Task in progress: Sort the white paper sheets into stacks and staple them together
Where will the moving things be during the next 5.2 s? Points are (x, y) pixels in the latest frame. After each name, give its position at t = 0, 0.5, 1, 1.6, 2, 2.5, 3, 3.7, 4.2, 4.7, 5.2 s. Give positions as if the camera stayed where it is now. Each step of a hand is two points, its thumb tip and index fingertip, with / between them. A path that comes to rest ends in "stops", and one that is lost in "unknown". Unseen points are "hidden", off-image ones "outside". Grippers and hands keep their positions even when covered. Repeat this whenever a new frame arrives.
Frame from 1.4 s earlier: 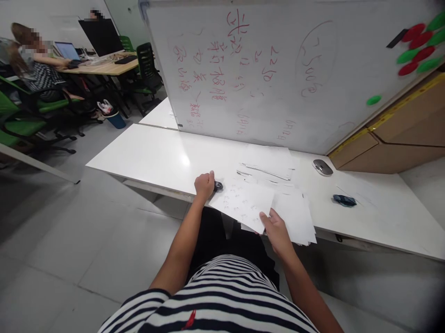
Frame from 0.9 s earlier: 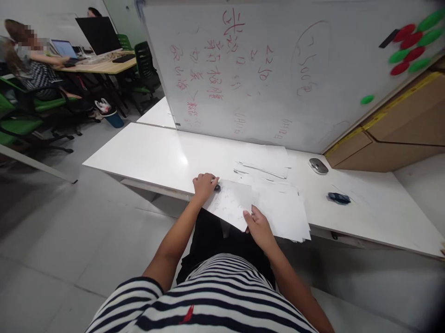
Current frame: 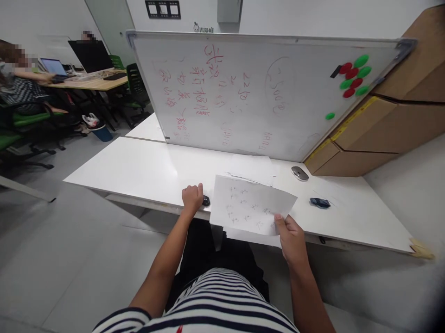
white sheets with handwriting: (249, 205) (248, 205) (255, 215) stops
thin set of white sheets: hidden hidden hidden hidden hidden hidden hidden hidden (255, 165) (249, 174) (247, 188)
single white sheet: hidden hidden hidden hidden hidden hidden hidden hidden hidden (245, 179) (245, 191)
left hand: (201, 185)/(200, 194) (201, 185)/(200, 193) (201, 185)/(200, 193) (199, 187)/(200, 194) (199, 187)/(200, 194) (199, 187)/(200, 195) (199, 187)/(201, 195) (199, 187)/(201, 195) (199, 187)/(200, 194) (205, 179)/(210, 176) (221, 184)/(219, 186)
right hand: (276, 213)/(271, 210) (275, 215)/(269, 215) (281, 218)/(282, 216) (285, 215)/(290, 210) (251, 174)/(255, 167) (251, 174)/(255, 174) (251, 176)/(253, 174) (254, 176)/(253, 175) (257, 175)/(254, 172) (261, 183)/(257, 187) (266, 195)/(255, 192)

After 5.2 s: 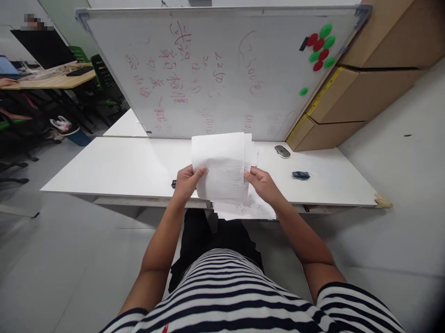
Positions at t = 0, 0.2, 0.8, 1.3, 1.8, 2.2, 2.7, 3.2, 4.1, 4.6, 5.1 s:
thin set of white sheets: (228, 168) (229, 169) (233, 175) (268, 178) (306, 187) (263, 171) (242, 177) (228, 164) (237, 188) (216, 196) (213, 199)
single white sheet: (218, 166) (217, 164) (217, 169) (225, 160) (239, 153) (235, 154) stops
left hand: (204, 169)/(203, 171) (203, 168)/(205, 168) (203, 167)/(199, 168) (210, 161)/(207, 169) (247, 157)/(241, 151) (247, 174)/(243, 157) (232, 177)/(223, 166) (222, 170)/(216, 164) (197, 180)/(198, 180) (188, 177)/(188, 185) (186, 176)/(185, 186)
right hand: (245, 172)/(236, 172) (247, 174)/(238, 172) (245, 177)/(243, 179) (281, 180)/(279, 178) (317, 203)/(314, 201) (276, 181)/(273, 174) (246, 188)/(261, 174) (249, 189)/(262, 176) (260, 193)/(258, 193) (234, 197)/(237, 204) (231, 196)/(231, 203)

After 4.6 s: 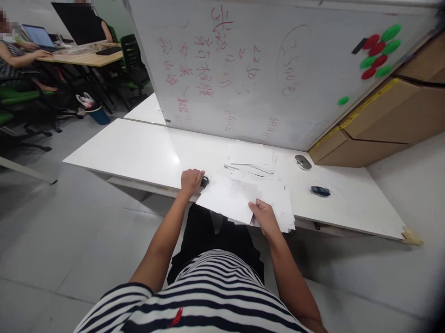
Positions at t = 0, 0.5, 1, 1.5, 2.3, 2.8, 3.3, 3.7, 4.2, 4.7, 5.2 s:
thin set of white sheets: (229, 197) (226, 200) (225, 200) (229, 197) (218, 199) (232, 198) (258, 199) (254, 197) (260, 194) (252, 203) (252, 204)
right hand: (248, 202)/(249, 209) (245, 200)/(244, 207) (244, 198)/(243, 205) (248, 197)/(246, 203) (234, 200)/(231, 204) (253, 195)/(249, 196) (286, 199)/(282, 205) (281, 200)/(281, 199) (293, 195)/(290, 200) (280, 197)/(290, 189) (246, 161)/(247, 159)

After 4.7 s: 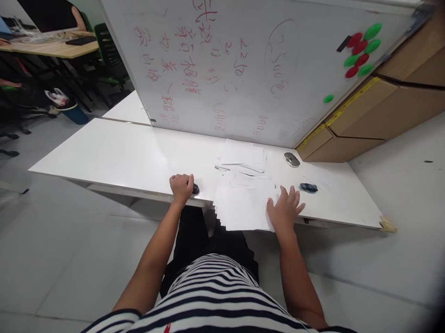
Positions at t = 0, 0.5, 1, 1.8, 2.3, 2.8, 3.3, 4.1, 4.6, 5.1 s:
thin set of white sheets: (245, 203) (248, 215) stops
thin set of white sheets: hidden (243, 154) (243, 154) (243, 154) (243, 154) (243, 154) (242, 152) (236, 200) (257, 183) (254, 179)
left hand: (191, 176)/(190, 186) (191, 176)/(190, 186) (191, 176)/(190, 186) (191, 176)/(190, 186) (191, 176)/(190, 186) (191, 176)/(190, 186) (190, 176)/(190, 185) (218, 184)/(215, 188) (241, 177)/(238, 171) (243, 179)/(230, 162)
right hand: (272, 198)/(281, 188) (237, 161)/(239, 159) (239, 162)/(240, 162) (241, 164)/(240, 164) (242, 164)/(240, 164) (242, 164)/(240, 164) (243, 162)/(241, 161) (261, 198)/(252, 201) (269, 193)/(274, 182) (264, 193)/(271, 183)

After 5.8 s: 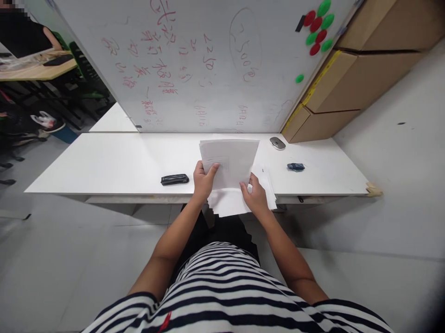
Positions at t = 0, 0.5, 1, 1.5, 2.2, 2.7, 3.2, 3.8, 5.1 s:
black stapler: (175, 179) (175, 179) (175, 179) (178, 180) (182, 182) (180, 182) (183, 179) stops
thin set of white sheets: (229, 164) (229, 163) (234, 172) (222, 188) (211, 191) (208, 192) (235, 182) (237, 188) (237, 188)
blue smartwatch: (296, 166) (296, 166) (296, 166) (296, 166) (296, 166) (296, 166) (296, 166) (292, 168) (281, 165)
left hand: (217, 164)/(212, 162) (214, 164)/(214, 159) (216, 176)/(211, 172) (187, 176)/(183, 177) (193, 180)/(189, 181) (194, 180)/(190, 182) (191, 175)/(188, 177) stops
right hand: (242, 184)/(246, 172) (246, 185)/(244, 183) (255, 184)/(255, 186) (242, 186)/(241, 186) (228, 185)/(225, 182) (226, 184)/(222, 183) (254, 174)/(255, 175) (290, 169)/(287, 165) (245, 174)/(249, 159)

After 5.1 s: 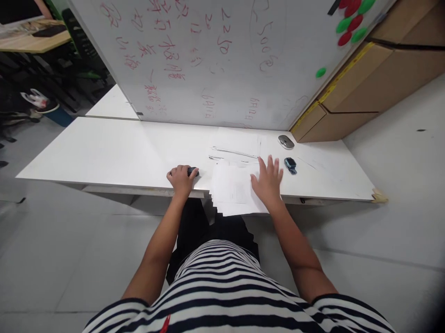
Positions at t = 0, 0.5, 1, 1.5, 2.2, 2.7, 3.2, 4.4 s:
blue smartwatch: (291, 166) (291, 166) (288, 157) (290, 163) (291, 165) (291, 164) (291, 164) hidden
right hand: (252, 173)/(258, 157) (238, 153)/(237, 151) (282, 152)/(287, 142) (282, 169)/(300, 160) (284, 171)/(301, 167) (284, 171)/(300, 167) (290, 172)/(300, 167) (276, 156)/(289, 146)

